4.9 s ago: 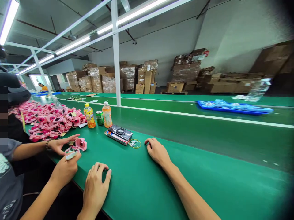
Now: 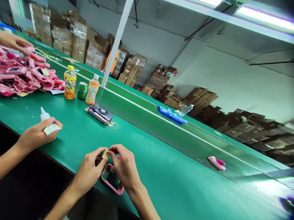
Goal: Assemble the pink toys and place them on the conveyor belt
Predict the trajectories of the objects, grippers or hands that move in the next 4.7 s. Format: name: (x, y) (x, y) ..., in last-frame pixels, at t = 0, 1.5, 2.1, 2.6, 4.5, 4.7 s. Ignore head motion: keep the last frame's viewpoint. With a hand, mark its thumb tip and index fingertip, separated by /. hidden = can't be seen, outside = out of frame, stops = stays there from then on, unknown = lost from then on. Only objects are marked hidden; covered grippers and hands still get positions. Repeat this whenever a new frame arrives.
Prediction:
pink toy camera: (112, 177) (114, 169) (110, 176) (112, 172) (111, 167) (109, 158)
left hand: (109, 156)/(112, 152) (112, 174)/(117, 165) (106, 172)/(110, 168) (103, 169)/(106, 171) unknown
right hand: (110, 150)/(107, 152) outside/(159, 216) (116, 182)/(108, 178) (110, 187)/(101, 182) (117, 159)/(105, 150) (122, 153)/(118, 151)

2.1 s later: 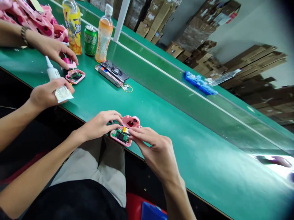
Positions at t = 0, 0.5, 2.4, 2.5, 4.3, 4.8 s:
pink toy camera: (125, 131) (127, 129) (131, 122) (126, 116) (176, 95) (176, 92)
right hand: (132, 136)/(124, 132) (125, 139)/(117, 135) (139, 114)/(124, 104) (144, 109)/(137, 108) (175, 91)/(175, 95) (158, 92)/(161, 89)

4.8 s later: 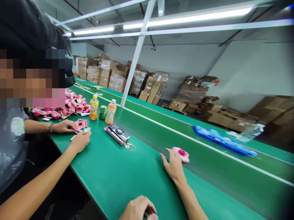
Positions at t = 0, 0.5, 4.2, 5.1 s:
pink toy camera: (81, 126) (81, 126) (81, 126) (142, 214)
left hand: (156, 216)/(156, 216) outside (73, 168)/(77, 174) (127, 191)/(128, 192)
right hand: (162, 154)/(165, 150) (155, 154)/(157, 152) (124, 188)/(127, 168) (124, 187)/(121, 189)

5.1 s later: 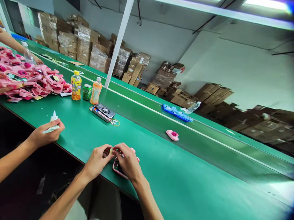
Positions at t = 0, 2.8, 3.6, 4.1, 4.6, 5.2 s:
pink toy camera: (125, 165) (121, 156) (121, 157) (120, 156) (120, 154) (115, 149)
left hand: (116, 152)/(117, 153) (117, 165)/(124, 158) (114, 156)/(118, 159) (114, 166)/(118, 158) (114, 167)/(120, 161) (103, 146)/(108, 136)
right hand: (113, 150)/(111, 152) outside/(167, 208) (123, 165)/(115, 161) (124, 170)/(116, 159) (122, 140)/(126, 150) (123, 141)/(119, 138)

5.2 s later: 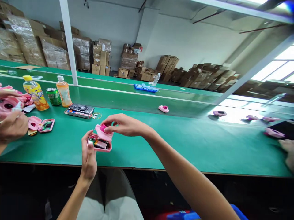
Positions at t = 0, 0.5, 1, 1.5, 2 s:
pink toy camera: (101, 139) (100, 129) (99, 130) (101, 131) (105, 135)
left hand: (88, 142)/(91, 131) (89, 124)/(97, 119) (87, 126)/(94, 122) (94, 129)/(93, 125) (97, 129)/(97, 129)
right hand: (105, 129)/(101, 128) (104, 121)/(95, 120) (101, 134)/(105, 132) (106, 133)/(102, 131) (109, 143)/(107, 140)

